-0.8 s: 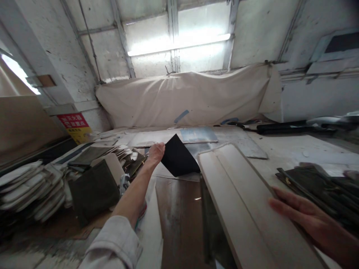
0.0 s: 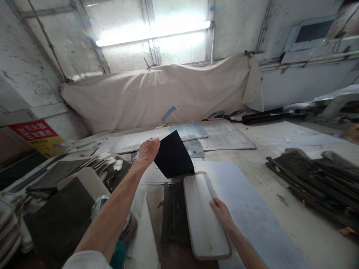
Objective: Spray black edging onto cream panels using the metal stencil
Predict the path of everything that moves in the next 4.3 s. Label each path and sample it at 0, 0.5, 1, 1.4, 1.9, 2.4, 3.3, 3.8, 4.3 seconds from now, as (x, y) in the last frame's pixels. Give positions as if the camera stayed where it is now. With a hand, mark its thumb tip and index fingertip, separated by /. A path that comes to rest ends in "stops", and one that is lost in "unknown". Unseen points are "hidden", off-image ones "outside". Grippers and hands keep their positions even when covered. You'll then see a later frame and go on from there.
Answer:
black stencil sheet: (174, 155) (174, 157) (177, 162) (177, 163) (175, 162) (173, 166) (190, 225) (187, 224) (184, 224)
cream panel with olive fabric attached: (202, 214) (207, 211) (207, 211) (207, 210) (208, 211) (207, 212) (215, 214) (212, 213) (208, 213)
left hand: (159, 142)/(158, 145) (160, 145)/(159, 148) (160, 151)/(158, 154) (162, 154)/(160, 156) (160, 152)/(159, 155) (158, 154)/(158, 157) (192, 268)/outside unknown
right hand: (210, 202)/(212, 208) (214, 199)/(216, 202) (214, 199)/(216, 202) (217, 203)/(219, 202) (219, 207)/(221, 205) (194, 213)/(194, 196) (208, 204)/(210, 204) (203, 206)/(200, 200) (197, 209)/(195, 205)

